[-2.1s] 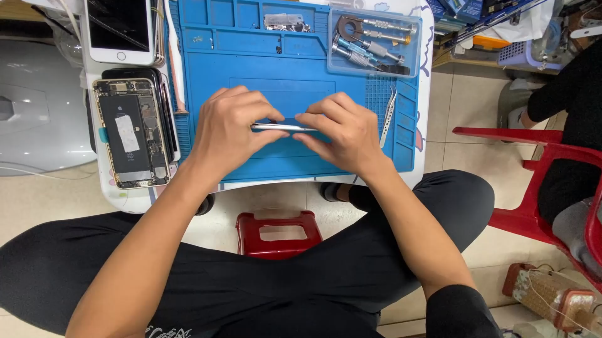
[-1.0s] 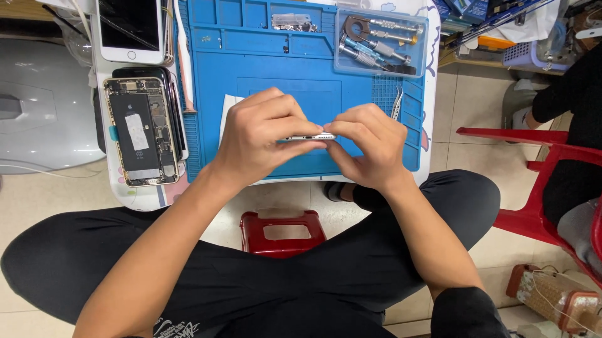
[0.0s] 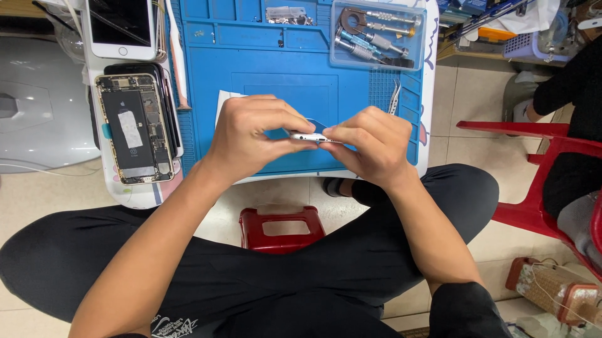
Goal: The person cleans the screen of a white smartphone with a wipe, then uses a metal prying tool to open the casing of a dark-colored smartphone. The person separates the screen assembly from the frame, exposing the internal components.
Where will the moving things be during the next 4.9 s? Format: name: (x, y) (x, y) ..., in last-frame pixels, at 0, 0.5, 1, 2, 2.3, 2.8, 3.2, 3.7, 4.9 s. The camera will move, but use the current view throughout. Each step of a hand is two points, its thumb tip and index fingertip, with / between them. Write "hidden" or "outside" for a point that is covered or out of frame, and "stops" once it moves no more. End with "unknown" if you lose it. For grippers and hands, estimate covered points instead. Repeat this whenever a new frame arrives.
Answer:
white smartphone: (312, 133) (310, 134) (310, 116) (301, 111) (298, 112) (293, 111) (307, 125) stops
white cleaning wipe: (225, 105) (225, 105) (230, 111) (237, 118) (241, 106) (252, 79) (282, 113) (283, 104) (298, 101)
left hand: (317, 136)/(315, 135) (317, 139)/(308, 138) (303, 115)/(300, 116) (247, 124)/(231, 88) (235, 97)/(237, 98) (246, 56)/(248, 56) (271, 77)/(269, 79) (263, 96)/(264, 94) (291, 117)/(284, 81)
right hand: (325, 137)/(323, 132) (328, 139)/(336, 142) (342, 114)/(347, 111) (303, 140)/(317, 141) (300, 143)/(306, 124) (299, 143)/(316, 97) (302, 110)/(300, 91) (302, 114)/(307, 106) (326, 94)/(319, 85)

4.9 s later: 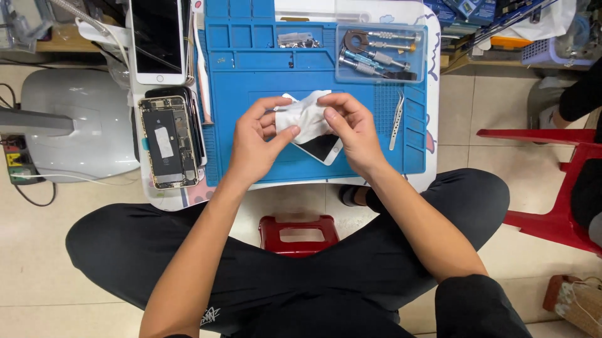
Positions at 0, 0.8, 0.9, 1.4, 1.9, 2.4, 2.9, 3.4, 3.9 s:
white cleaning wipe: (303, 116) (320, 115) (328, 133) (320, 130) (321, 125) (320, 118) (310, 115) (300, 112) (309, 110)
left hand: (297, 130)/(291, 100) (300, 125)/(299, 96) (299, 135)/(292, 94) (302, 129)/(305, 104) (291, 120)/(303, 109) (295, 114)/(299, 97) (272, 104)/(286, 89) (285, 109)/(276, 90) (311, 124)/(315, 102)
right hand: (328, 109)/(323, 101) (345, 109)/(362, 84) (354, 121)/(390, 91) (327, 129)/(326, 123) (339, 121)/(339, 117) (351, 108)/(336, 98) (337, 108)/(333, 99) (316, 110)/(317, 103) (320, 115)/(313, 104)

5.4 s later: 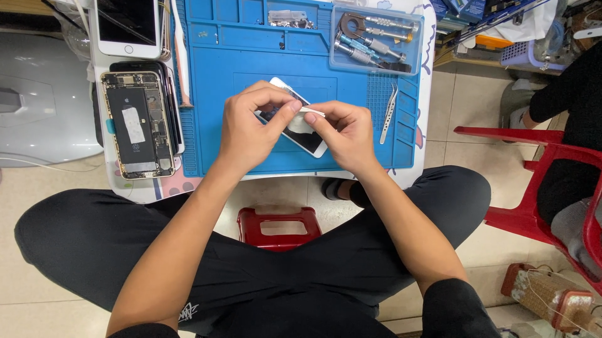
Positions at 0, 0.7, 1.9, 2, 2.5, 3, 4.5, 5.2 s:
white smartphone: (293, 117) (293, 117) (270, 112) (271, 112) (276, 112) (291, 111) stops
white cleaning wipe: (303, 120) (299, 118) (271, 74) (277, 90) (275, 84) (262, 102) (264, 108) (273, 89)
left hand: (299, 104)/(299, 104) (299, 100)/(299, 102) (261, 126)/(250, 98) (263, 127)/(250, 98) (262, 126)/(250, 98) (262, 137)/(250, 107) (284, 160)/(267, 124) (293, 169)/(268, 127)
right hand: (306, 115)/(302, 109) (299, 118)/(295, 109) (257, 124)/(263, 81) (265, 142)/(268, 99) (264, 135)/(266, 94) (251, 155)/(254, 109) (265, 160)/(255, 115) (263, 134)/(262, 97)

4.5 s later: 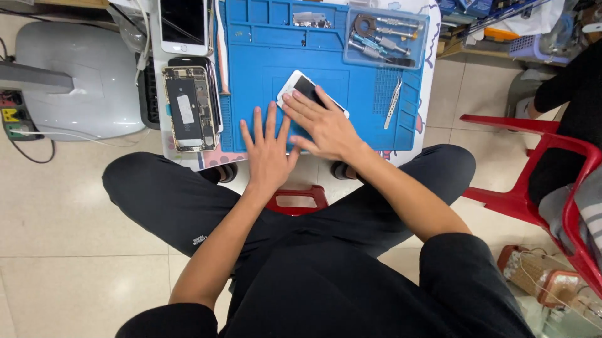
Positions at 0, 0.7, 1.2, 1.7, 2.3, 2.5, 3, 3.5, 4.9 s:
white cleaning wipe: (289, 98) (296, 83) (317, 102) (298, 99) (331, 119) (330, 110) (326, 88) (318, 110) (312, 103)
left hand: (302, 140)/(289, 111) (309, 148)/(290, 113) (283, 127)/(278, 95) unknown
right hand: (288, 140)/(281, 104) (287, 119)/(287, 89) (312, 122)/(310, 102) (289, 128)/(296, 98) (315, 143)/(323, 115) (316, 135)/(325, 106) (302, 120)/(315, 89) (303, 141)/(309, 108) (302, 136)/(308, 101)

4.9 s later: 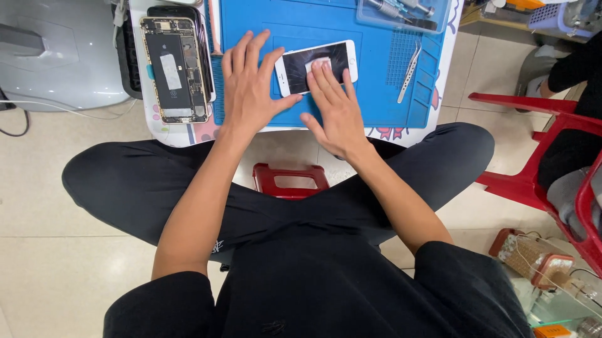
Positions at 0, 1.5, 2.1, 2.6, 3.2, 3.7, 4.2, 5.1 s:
white cleaning wipe: (318, 67) (326, 37) (301, 75) (290, 54) (291, 70) (302, 50) (297, 58) (319, 44)
left hand: (300, 93)/(281, 49) (298, 94)/(278, 48) (286, 98)/(271, 48) (275, 91)/(270, 56) (276, 94)/(272, 54) (279, 96)/(273, 56) (281, 94)/(272, 54) (284, 94)/(272, 54)
right hand: (306, 106)/(314, 64) (305, 76)/(313, 39) (284, 117)/(291, 74) (271, 101)/(278, 59) (272, 111)/(277, 73) (289, 89)/(298, 50) (285, 97)/(291, 60) (305, 83)/(309, 48)

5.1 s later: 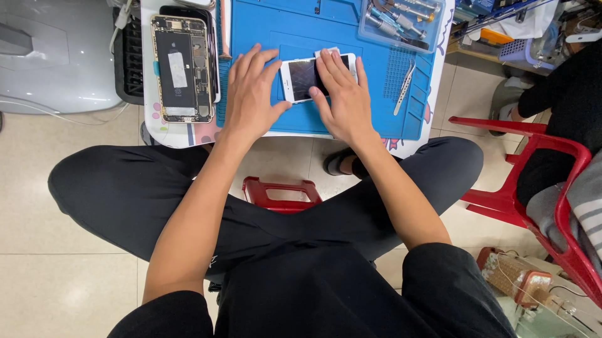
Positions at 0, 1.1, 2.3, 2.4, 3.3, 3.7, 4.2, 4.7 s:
white cleaning wipe: (327, 55) (308, 90) (292, 68) (312, 61) (301, 57) (296, 59) (329, 55) (317, 83)
right hand: (312, 91)/(317, 59) (291, 126)/(303, 92) (277, 108)/(282, 73) (296, 96)/(300, 66) (288, 93)/(291, 66) (282, 95)/(284, 67) (305, 92)/(317, 60) (296, 121)/(307, 83)

